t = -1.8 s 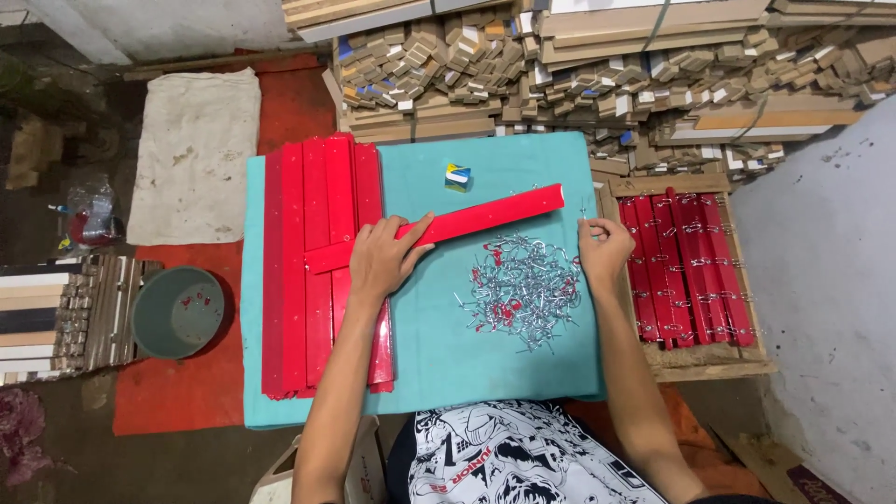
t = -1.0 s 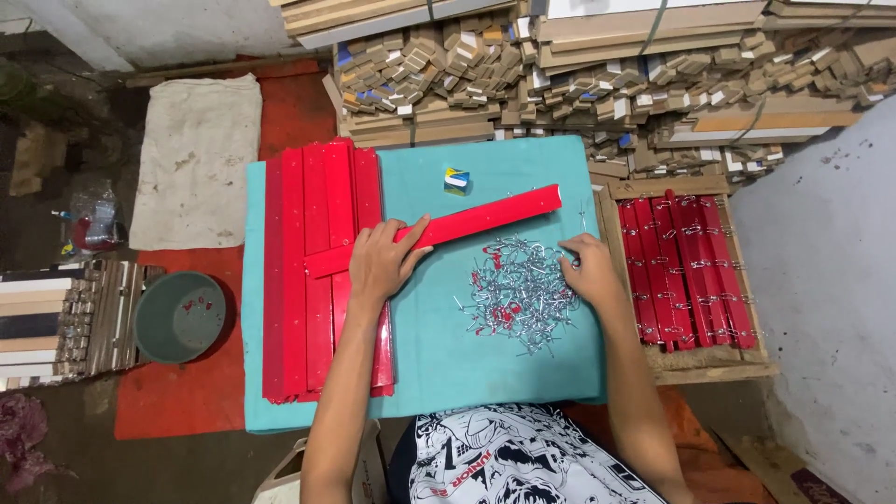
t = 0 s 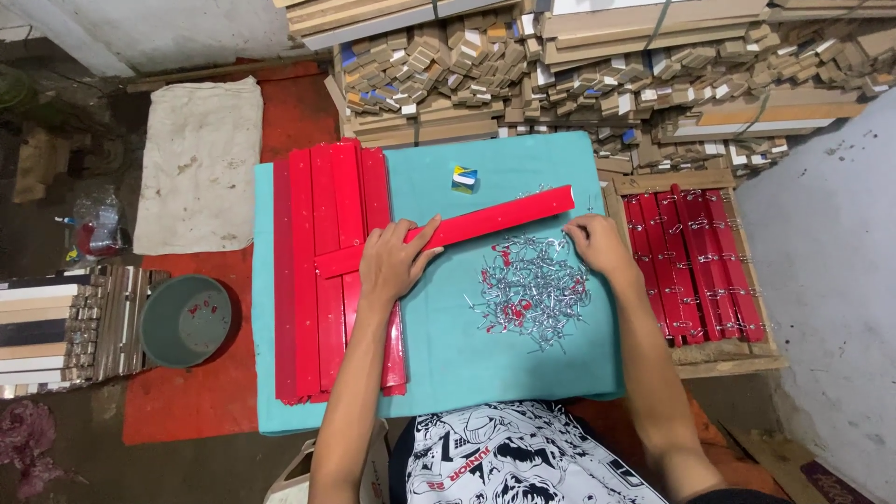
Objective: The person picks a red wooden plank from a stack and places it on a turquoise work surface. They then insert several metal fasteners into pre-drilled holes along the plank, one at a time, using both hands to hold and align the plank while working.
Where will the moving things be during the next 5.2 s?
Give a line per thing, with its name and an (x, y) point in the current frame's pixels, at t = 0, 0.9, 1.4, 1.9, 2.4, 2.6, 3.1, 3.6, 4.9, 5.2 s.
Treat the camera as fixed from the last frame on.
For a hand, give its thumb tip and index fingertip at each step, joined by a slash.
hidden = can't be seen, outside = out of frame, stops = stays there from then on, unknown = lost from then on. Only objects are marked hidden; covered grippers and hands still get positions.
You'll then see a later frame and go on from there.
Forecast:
right hand: (566, 227)/(564, 232) (560, 234)/(559, 229) (521, 232)/(520, 225) (531, 222)/(535, 237) (551, 221)/(542, 226) (558, 220)/(549, 224) (534, 240)/(542, 231) (549, 218)/(554, 226) (556, 232)/(559, 226) (551, 233)/(557, 225)

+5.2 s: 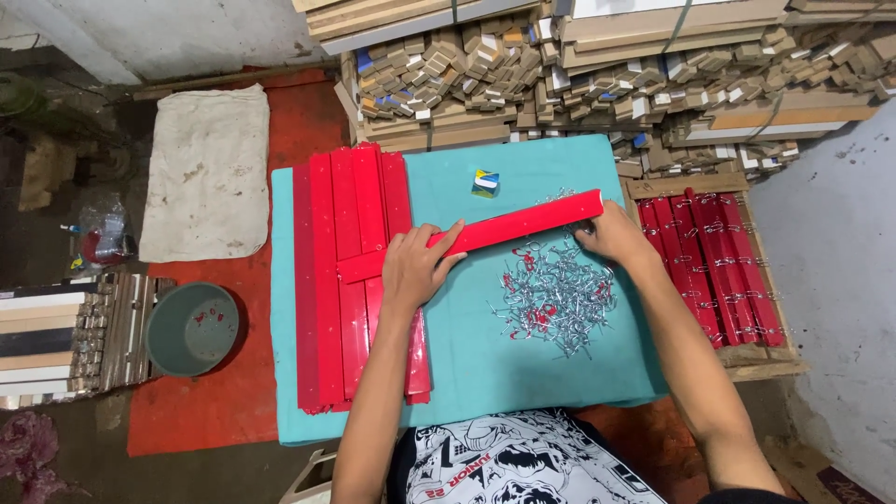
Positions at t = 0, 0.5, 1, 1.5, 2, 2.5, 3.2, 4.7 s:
right hand: (575, 238)/(581, 231) (578, 220)/(572, 219) (567, 240)/(561, 215) (572, 247)/(573, 233) (580, 230)/(581, 234) (580, 244)/(582, 245) (576, 239)/(582, 238) (565, 248)/(561, 235)

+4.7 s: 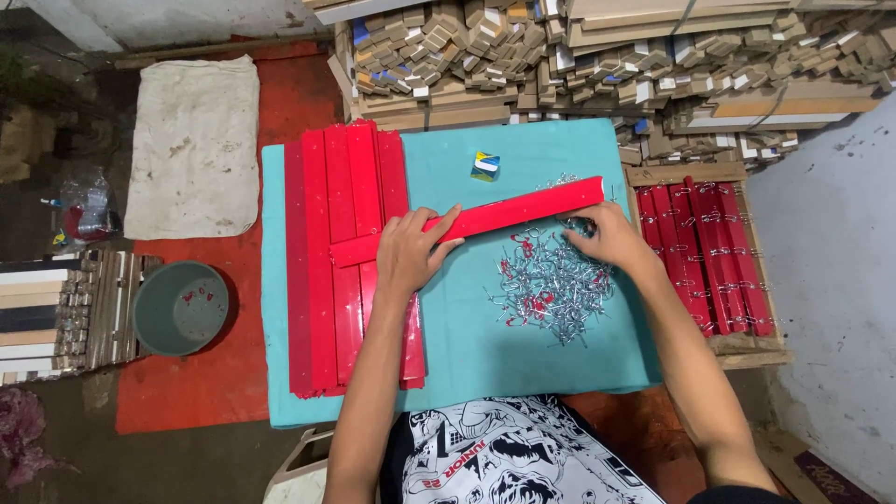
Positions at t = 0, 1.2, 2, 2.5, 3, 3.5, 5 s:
red wooden plank: (469, 223) (468, 222) (468, 223) (468, 224) (469, 225) (468, 224) (476, 203)
silver metal hook fastener: hidden (579, 219) (608, 198) (600, 198) (592, 198) (587, 197) (606, 156)
right hand: (563, 235)/(561, 221) (585, 228)/(575, 223) (610, 207)/(621, 200) (604, 201)/(616, 195) (589, 201)/(597, 204) (583, 195)/(591, 205) (587, 213)/(584, 208)

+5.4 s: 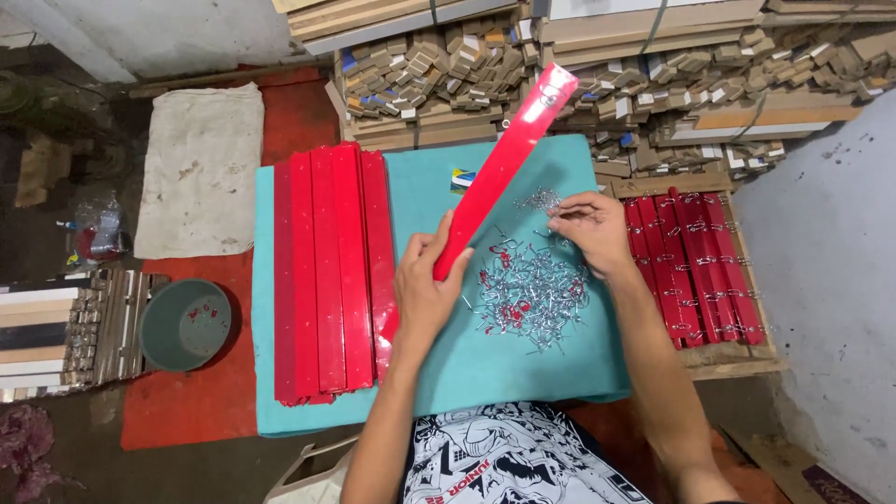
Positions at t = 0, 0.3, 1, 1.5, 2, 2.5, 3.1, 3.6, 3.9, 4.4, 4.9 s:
red wooden plank: (480, 199) (511, 219) (500, 273) (495, 271) (505, 275) (509, 278) (506, 282) (505, 283) (501, 278) (513, 279) (501, 276)
silver metal hook fastener: (552, 94) (552, 102) (494, 143) (476, 138) (497, 147) (501, 147) (498, 151) (498, 155) (490, 148) (515, 152) (494, 150)
silver metal hook fastener: (552, 213) (540, 174) (508, 200) (532, 194) (518, 197) (515, 200) (506, 213) (502, 216) (496, 215) (513, 214) (498, 207)
left hand: (468, 254)/(450, 213) (520, 285)/(488, 237) (502, 252)/(475, 209) (497, 245)/(469, 206) (511, 250)/(482, 210) (512, 252)/(485, 212) (512, 255)/(484, 216) (513, 255)/(485, 216) (514, 259)/(479, 217) (531, 317)/(499, 271) (520, 313)/(488, 269)
right hand: (549, 224)/(560, 203) (533, 194)/(549, 180) (506, 209)/(516, 198) (536, 196)/(544, 175) (518, 202)/(527, 178) (515, 205)/(520, 190) (504, 216)/(505, 212) (503, 218)/(502, 216) (515, 226)/(526, 193) (516, 228)/(528, 191) (570, 217)/(570, 204)

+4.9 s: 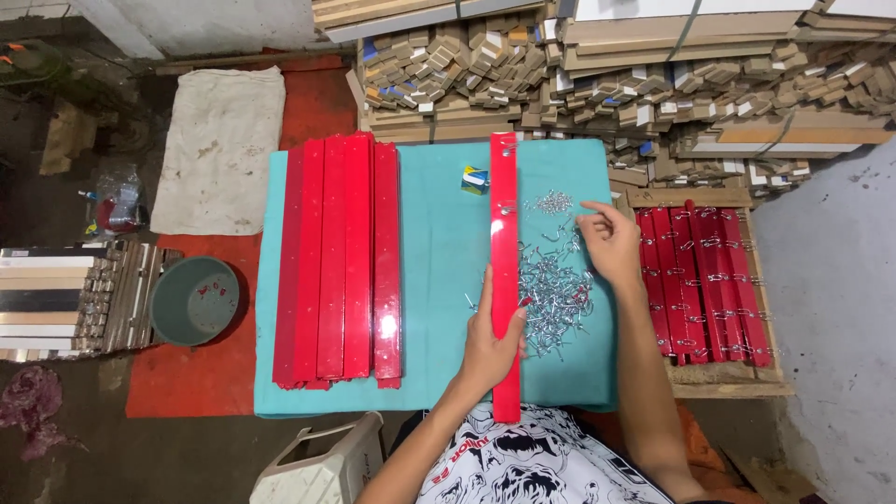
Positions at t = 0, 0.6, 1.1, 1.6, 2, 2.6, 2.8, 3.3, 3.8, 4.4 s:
red wooden plank: (505, 276) (492, 273) (499, 262) (496, 257) (498, 256) (498, 248) (496, 248) (492, 249) stops
silver metal hook fastener: (507, 148) (486, 142) (497, 128) (494, 121) (499, 119) (496, 105) (493, 109) (489, 109) stops
silver metal hook fastener: (507, 206) (490, 202) (497, 189) (496, 184) (499, 181) (498, 169) (495, 172) (492, 171) stops
silver metal hook fastener: hidden (551, 230) (519, 246) (510, 248) (505, 249) (502, 241) (501, 240) (497, 239) (495, 237) (488, 235)
left hand: (522, 315)/(493, 268) (511, 310)/(480, 265) (516, 300)/(485, 252) (513, 295)/(480, 247) (516, 291)/(484, 244) (513, 284)/(482, 236) (513, 284)/(481, 237) (511, 284)/(478, 237) (509, 284)/(476, 236) (504, 278)/(470, 233)
right hand: (580, 221)/(582, 208) (551, 233)/(550, 232) (534, 239)/(525, 239) (522, 235)/(512, 240) (517, 239)/(500, 245) (503, 242)/(505, 244) (499, 243)/(503, 245) (497, 241)/(501, 244) (499, 239)/(500, 240) (489, 241)/(492, 238)

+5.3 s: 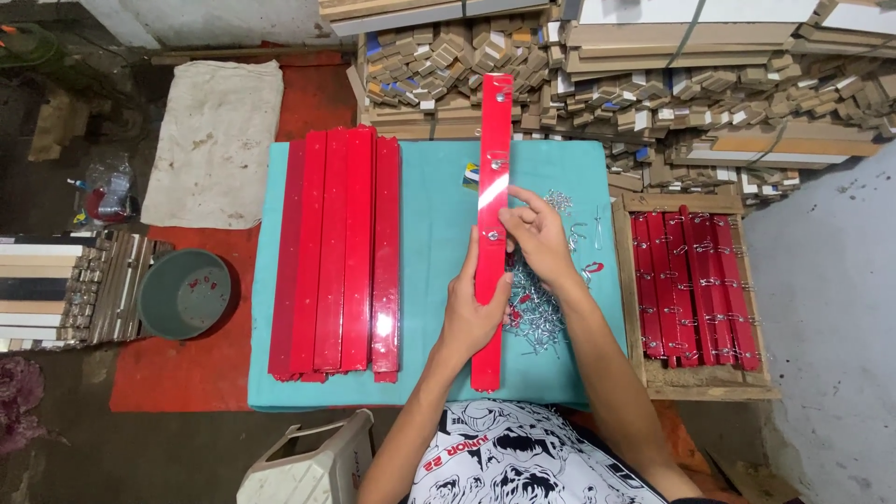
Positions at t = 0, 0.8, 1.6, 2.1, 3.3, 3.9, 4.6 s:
red wooden plank: (491, 235) (506, 207) (482, 208) (476, 209) (471, 206) (482, 201) (498, 199)
silver metal hook fastener: (500, 92) (528, 59) (486, 69) (478, 72) (471, 75) (485, 67) (509, 56)
silver metal hook fastener: (497, 160) (519, 122) (484, 126) (477, 129) (471, 129) (485, 123) (505, 116)
silver metal hook fastener: (494, 234) (510, 196) (483, 193) (478, 194) (472, 191) (483, 186) (501, 184)
left hand: (508, 278)/(476, 227) (516, 294)/(486, 249) (498, 294)/(464, 251) (493, 294)/(461, 251) (490, 289)/(457, 247) (496, 285)/(465, 244) (510, 283)/(479, 241)
right hand: (504, 212)/(505, 190) (522, 168)/(520, 153) (520, 240)/(521, 240) (540, 234)/(538, 233) (522, 245)/(515, 238) (522, 232)/(529, 202) (506, 248)/(518, 228)

